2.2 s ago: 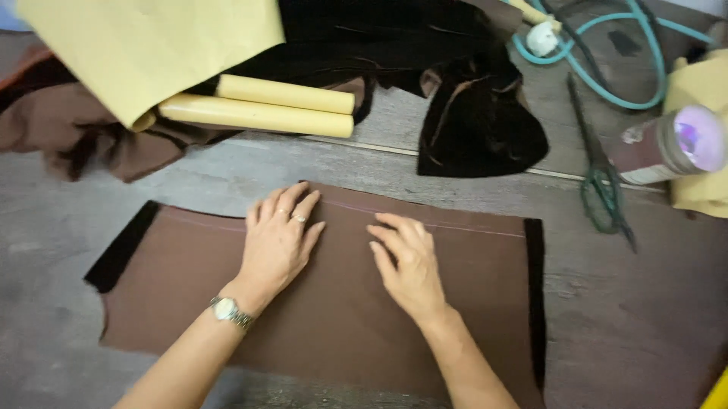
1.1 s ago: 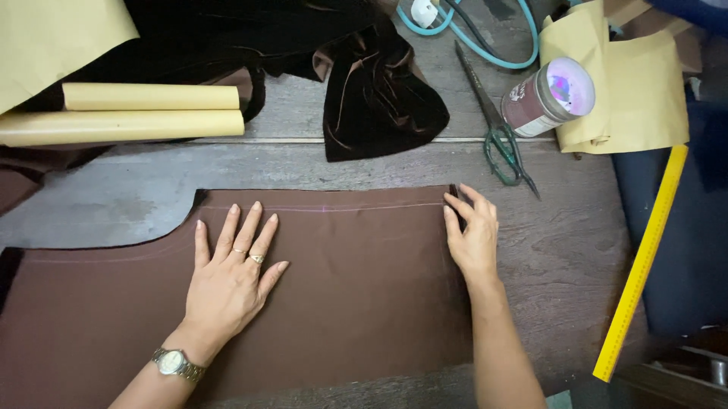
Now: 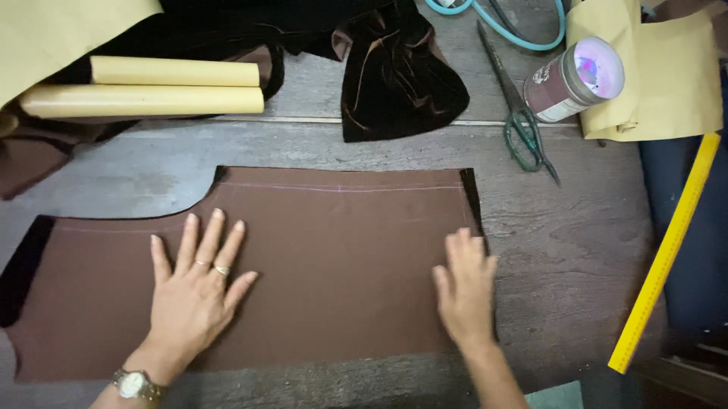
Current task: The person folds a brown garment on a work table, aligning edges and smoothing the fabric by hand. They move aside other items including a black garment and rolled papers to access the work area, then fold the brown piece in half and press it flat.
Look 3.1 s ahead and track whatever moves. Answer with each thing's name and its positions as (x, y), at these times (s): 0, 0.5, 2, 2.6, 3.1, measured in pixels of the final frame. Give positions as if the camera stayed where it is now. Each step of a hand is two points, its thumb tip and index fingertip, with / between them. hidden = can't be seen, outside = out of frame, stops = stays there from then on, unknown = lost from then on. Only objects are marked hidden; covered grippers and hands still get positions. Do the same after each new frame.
brown garment piece with black edges: (262, 278) (270, 282) (235, 357) (212, 386) (194, 390)
left hand: (255, 278)/(242, 224) (67, 324)/(8, 293) outside outside outside
right hand: (438, 269)/(451, 235) (461, 292)/(476, 272) (460, 369)/(480, 389) (452, 384)/(472, 404) (326, 406)/(336, 367)

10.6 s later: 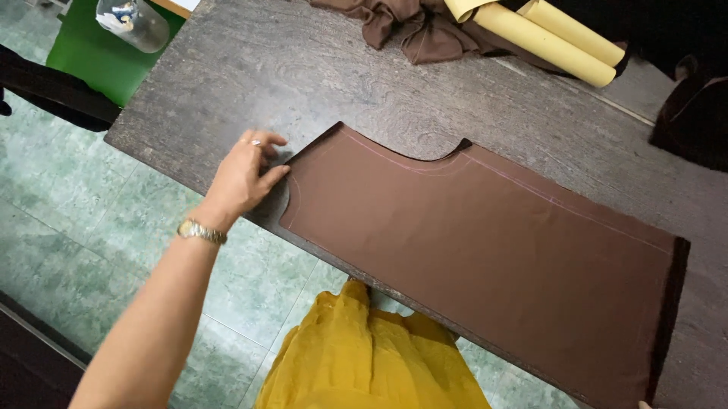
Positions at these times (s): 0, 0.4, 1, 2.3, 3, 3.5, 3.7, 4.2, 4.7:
brown garment piece with black edges: (472, 250) (466, 252) (443, 239) (457, 251) (449, 241) (449, 241) (446, 240) (451, 242) (458, 253)
left hand: (286, 173)/(284, 150) (292, 217)/(273, 216) (277, 221)/(265, 227) (327, 210)/(333, 169) (322, 265)/(334, 251) (294, 248)/(311, 242) (289, 244)/(306, 240) (275, 239)/(298, 238) (274, 241)/(291, 237)

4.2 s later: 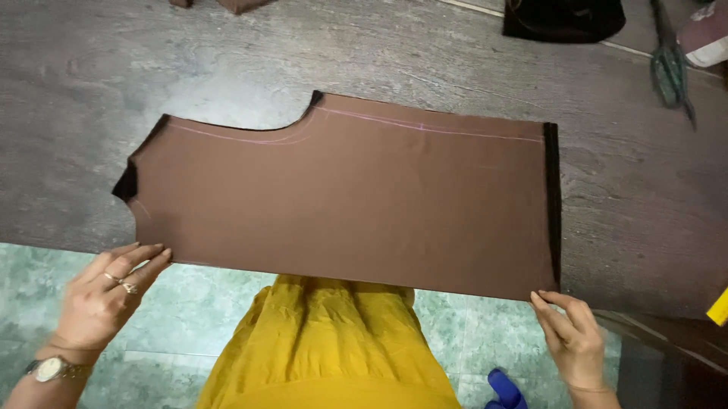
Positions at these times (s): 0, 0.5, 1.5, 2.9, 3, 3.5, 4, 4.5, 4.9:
brown garment piece with black edges: (341, 198) (354, 206) (351, 203) (352, 212) (352, 210) (345, 207) (323, 201) (331, 202) (328, 202)
left hand: (139, 264)/(169, 253) (142, 265)/(161, 254) (247, 277)/(255, 262) (270, 207)/(247, 159) (251, 199)/(222, 151) (215, 163)/(214, 150) (198, 192)/(196, 191) (168, 254)/(161, 253) (205, 266)/(208, 262)
right hand: (535, 310)/(534, 294) (537, 313)/(534, 296) (468, 302)/(469, 287) (437, 212)/(455, 173) (425, 207)/(441, 169) (325, 171)/(320, 162) (262, 138)/(258, 131) (244, 130)/(235, 127) (227, 156)/(215, 161)

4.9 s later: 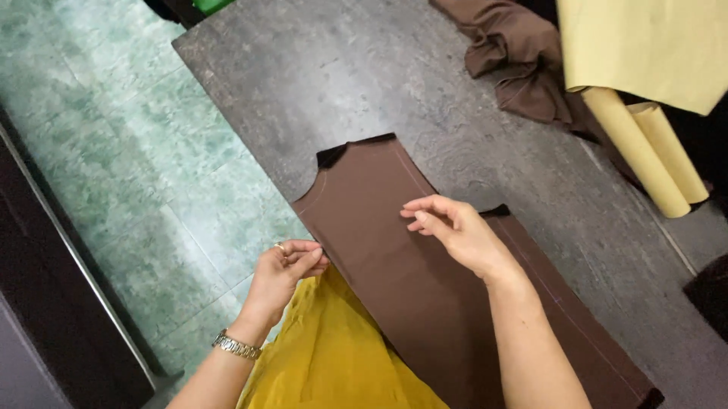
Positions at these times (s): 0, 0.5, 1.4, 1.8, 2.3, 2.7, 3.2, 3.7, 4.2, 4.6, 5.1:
brown garment piece with black edges: (449, 304) (441, 300) (438, 292) (440, 288) (448, 272) (449, 269) (453, 266) (456, 264) (454, 265) (460, 268) (434, 273)
left hand: (318, 253)/(319, 248) (337, 267)/(334, 271) (332, 266)/(325, 276) (371, 247)/(377, 234) (393, 216)/(409, 184) (392, 201)/(407, 170) (380, 169)/(390, 141) (418, 222)/(433, 208) (415, 220)/(439, 204) (412, 224)/(436, 205) (319, 204)/(329, 195)
right hand: (419, 215)/(404, 205) (404, 239)/(389, 229) (419, 237)/(403, 229) (403, 251)/(390, 245) (430, 232)/(417, 220) (430, 245)/(419, 232) (434, 244)/(422, 231) (447, 241)/(437, 234) (498, 224)/(486, 216) (520, 213)/(506, 207) (426, 199)/(413, 191)

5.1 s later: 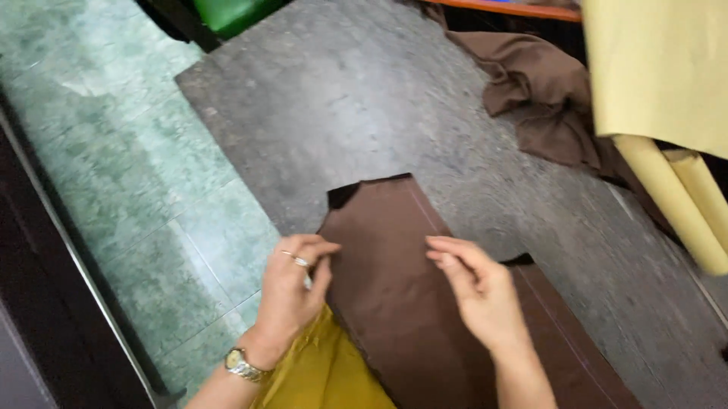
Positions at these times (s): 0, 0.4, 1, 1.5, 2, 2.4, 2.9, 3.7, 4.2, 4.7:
brown garment piece with black edges: (455, 347) (430, 342) (416, 321) (423, 304) (422, 291) (420, 289) (421, 289) (423, 301) (442, 318) (444, 321)
left hand: (327, 259)/(338, 248) (300, 255)/(295, 248) (302, 255)/(292, 244) (344, 204)/(325, 185) (342, 201)/(336, 198) (334, 192)/(335, 183) (332, 196)/(335, 181) (350, 210)/(337, 186) (334, 188)/(340, 190) (328, 192)/(337, 188)
right hand: (446, 257)/(431, 245) (326, 252)/(315, 230) (353, 209)/(340, 189) (403, 175)/(396, 164) (397, 185)/(398, 177) (403, 185)/(403, 172) (410, 183)/(409, 170) (369, 194)/(358, 182) (386, 220)/(378, 204) (365, 235)/(361, 207)

